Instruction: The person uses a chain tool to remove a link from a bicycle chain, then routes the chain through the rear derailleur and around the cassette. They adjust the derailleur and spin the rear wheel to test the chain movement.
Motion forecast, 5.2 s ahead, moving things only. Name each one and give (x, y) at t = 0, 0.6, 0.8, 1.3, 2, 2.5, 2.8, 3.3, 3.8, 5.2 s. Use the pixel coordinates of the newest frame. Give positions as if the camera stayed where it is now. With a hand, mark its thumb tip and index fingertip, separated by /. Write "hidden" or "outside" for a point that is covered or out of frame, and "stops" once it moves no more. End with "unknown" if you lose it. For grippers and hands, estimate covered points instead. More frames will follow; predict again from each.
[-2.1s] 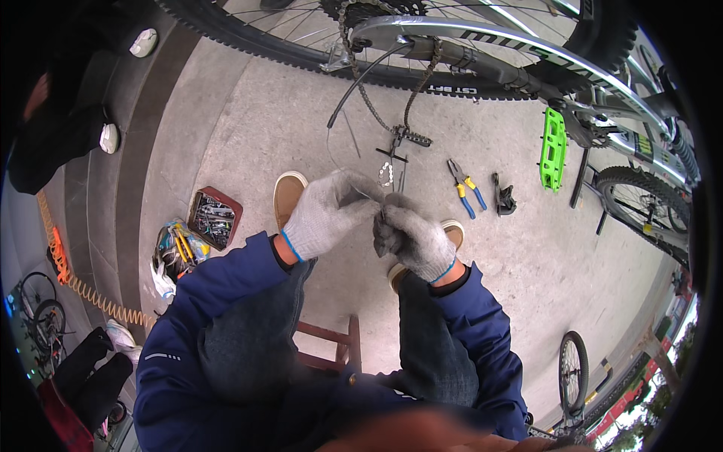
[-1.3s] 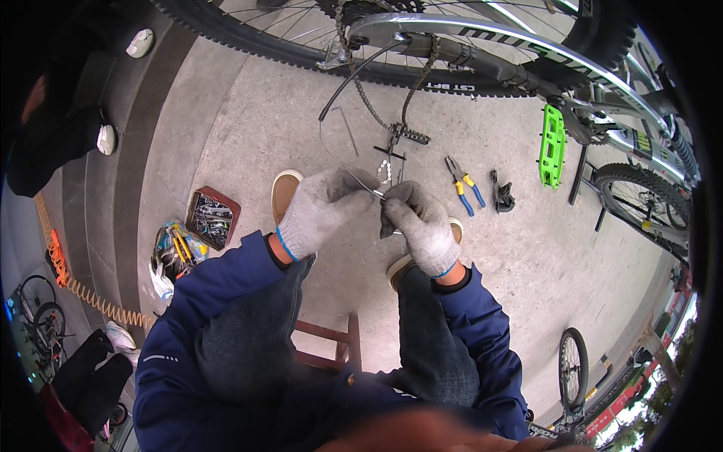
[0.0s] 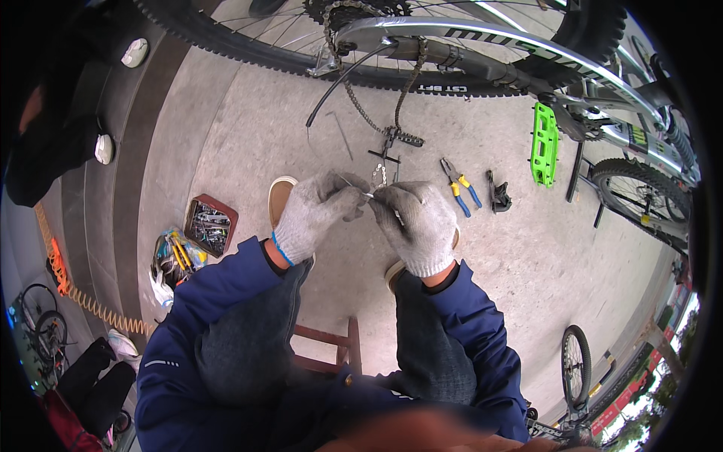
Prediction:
bicycle chain: (383, 131) (383, 131) (383, 131) (383, 131) (397, 142) (408, 187) (388, 195) (377, 189) (373, 183) (386, 168)
black chain breaker tool: (386, 146) (386, 146) (386, 146) (386, 146) (386, 146) (389, 191) (381, 195) (370, 194) (359, 188) (396, 186)
shift cable with black housing: (308, 125) (280, 93) (278, 89) stops
left hand: (355, 190)/(362, 186) (306, 152)/(318, 146) (284, 143)/(294, 137) (265, 143)/(277, 137) (338, 188)/(345, 193) (367, 183)/(363, 172) (373, 211)/(370, 200) (370, 207)/(366, 213) (363, 205)/(345, 197) (374, 196)/(379, 186)
right hand: (377, 208)/(380, 194) (371, 222)/(376, 205) (383, 213)/(387, 202) (422, 156)/(434, 144) (417, 158)/(416, 156) (406, 208)/(411, 200) (399, 220)/(400, 207) (403, 197)/(384, 200) (418, 195)/(426, 186) (382, 203)/(378, 201)

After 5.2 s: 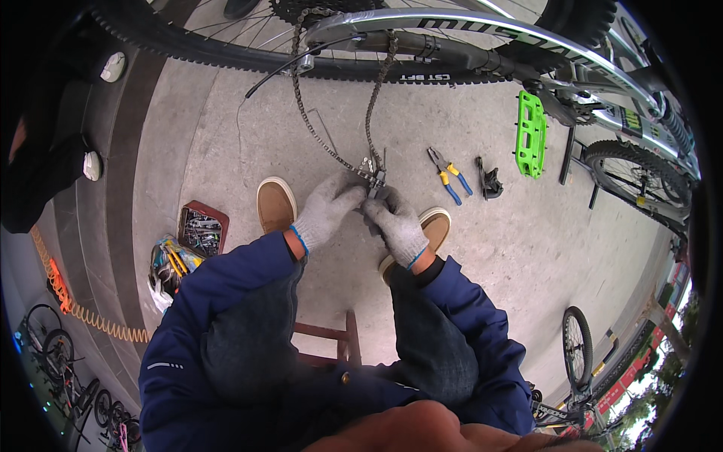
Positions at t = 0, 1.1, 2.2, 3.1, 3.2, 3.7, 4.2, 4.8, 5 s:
bicycle chain: (361, 173) (340, 174) (351, 164) (355, 175) (354, 173) (341, 164) (337, 164) (344, 163) (346, 162)
black chain breaker tool: (375, 188) (370, 193) (369, 182) (363, 204) (362, 209) (379, 207) (382, 194) (380, 176) (375, 183)
left hand: (360, 192)/(365, 181) (355, 187)/(355, 178) (350, 177)/(350, 169) (351, 180)/(359, 175) (354, 182)/(357, 174) (331, 163)/(340, 152) (333, 166)/(336, 156) (339, 172)/(342, 159) (343, 175)/(344, 162)
right hand: (369, 199)/(365, 196) (378, 220)/(390, 189) (365, 249)/(369, 203) (357, 219)/(358, 214) (355, 224)/(360, 213) (375, 224)/(380, 209) (389, 212)/(391, 194) (395, 196)/(394, 176) (394, 198)/(386, 179)

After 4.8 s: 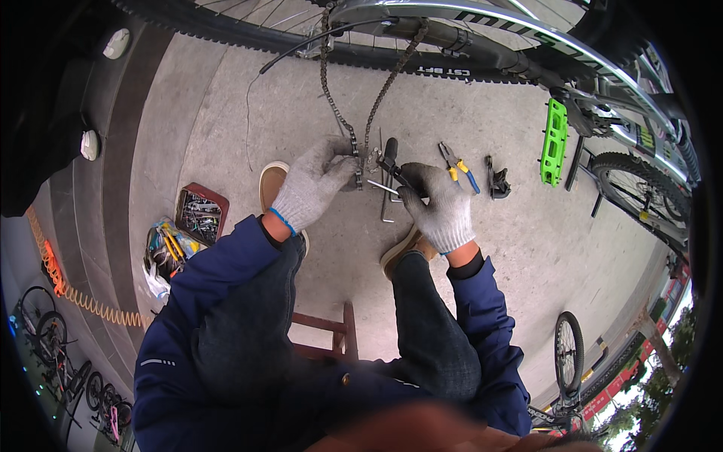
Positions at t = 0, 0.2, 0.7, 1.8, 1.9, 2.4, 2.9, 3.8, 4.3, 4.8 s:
black chain breaker tool: (394, 169) (388, 176) (378, 185) (377, 194) stops
left hand: (351, 161)/(354, 148) (354, 165)/(356, 151) (359, 174)/(358, 162) (360, 177)/(360, 170) stops
right hand: (407, 191)/(407, 169) (405, 192)/(398, 172) (393, 198)/(385, 181) (384, 207)/(374, 186) (384, 207)/(374, 186) (381, 207)/(379, 185) (383, 204)/(378, 185) (379, 208)/(372, 187) stops

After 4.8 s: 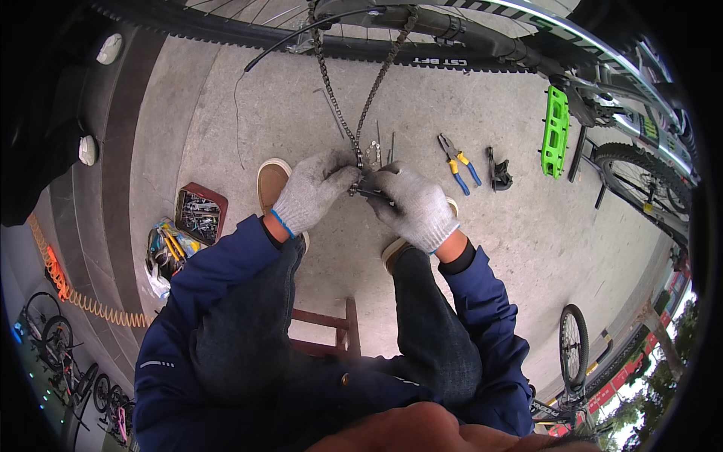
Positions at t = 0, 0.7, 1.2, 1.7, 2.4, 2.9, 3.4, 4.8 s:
bicycle chain: (358, 156) (357, 155) (355, 154) (339, 159) (307, 144) (328, 178) (338, 193) (360, 156)
black chain breaker tool: (369, 191) (371, 190) (386, 160) (384, 186) (368, 216) (381, 222) stops
left hand: (354, 171)/(357, 165) (352, 172)/(355, 164) (350, 170)/(354, 160) (329, 149)/(338, 146) (278, 128)/(291, 124) (300, 153)/(312, 148) (293, 148)/(292, 140) (284, 138)/(279, 132)
right hand: (379, 200)/(370, 185) (375, 202)/(372, 181) (395, 171)/(395, 160) (389, 191)/(394, 179) (372, 227)/(369, 215) (367, 157)/(373, 147) (374, 208)/(371, 198) (442, 157)/(440, 149)

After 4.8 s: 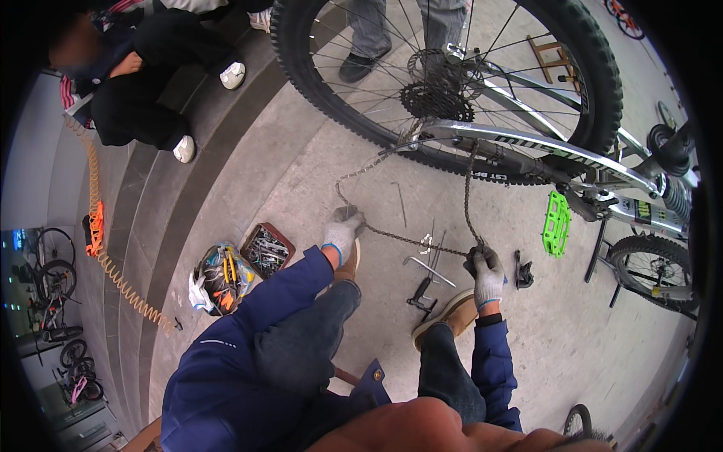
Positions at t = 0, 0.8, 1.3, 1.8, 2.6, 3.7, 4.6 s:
bicycle chain: (416, 243) (414, 247) (416, 249) (418, 253) (400, 237) (407, 243) (438, 229)
black chain breaker tool: (421, 298) (421, 298) (421, 298) (421, 298) (418, 293) (428, 260) (450, 246)
left hand: (360, 214)/(356, 208) (362, 215)/(359, 210) (365, 217)/(361, 212) (370, 221)/(366, 214) (385, 228)/(392, 227) (400, 243)/(411, 240) (433, 242)/(447, 222)
right hand: (478, 253)/(477, 247) (477, 254)/(476, 248) (478, 253)/(477, 247) (482, 250)/(481, 245) (419, 287)/(424, 294) (421, 256)/(413, 259) (438, 256)/(442, 251)

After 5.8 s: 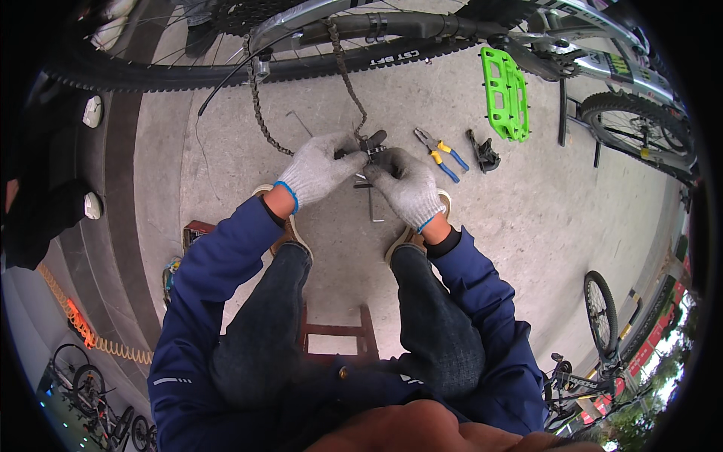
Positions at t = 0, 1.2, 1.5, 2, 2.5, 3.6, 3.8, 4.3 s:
bicycle chain: (357, 138) (364, 152) (362, 146) (357, 138) (372, 136) (343, 127) (346, 132) (351, 131)
black chain breaker tool: (369, 158) (360, 174) (363, 173) (365, 173) (369, 176) (355, 153) (360, 156) (363, 155)
left hand: (361, 157)/(355, 153) (349, 166)/(343, 157) (355, 167)/(362, 150) (354, 170)/(363, 152) (355, 169)/(361, 155) (344, 140)/(347, 123) (350, 145)/(352, 127) (347, 135)/(352, 124)
right hand: (371, 169)/(379, 162) (356, 185)/(365, 178) (354, 185)/(365, 175) (373, 160)/(360, 161) (382, 156)/(373, 153) (370, 203)/(374, 157) (373, 191)/(379, 151) (375, 165)/(360, 176)

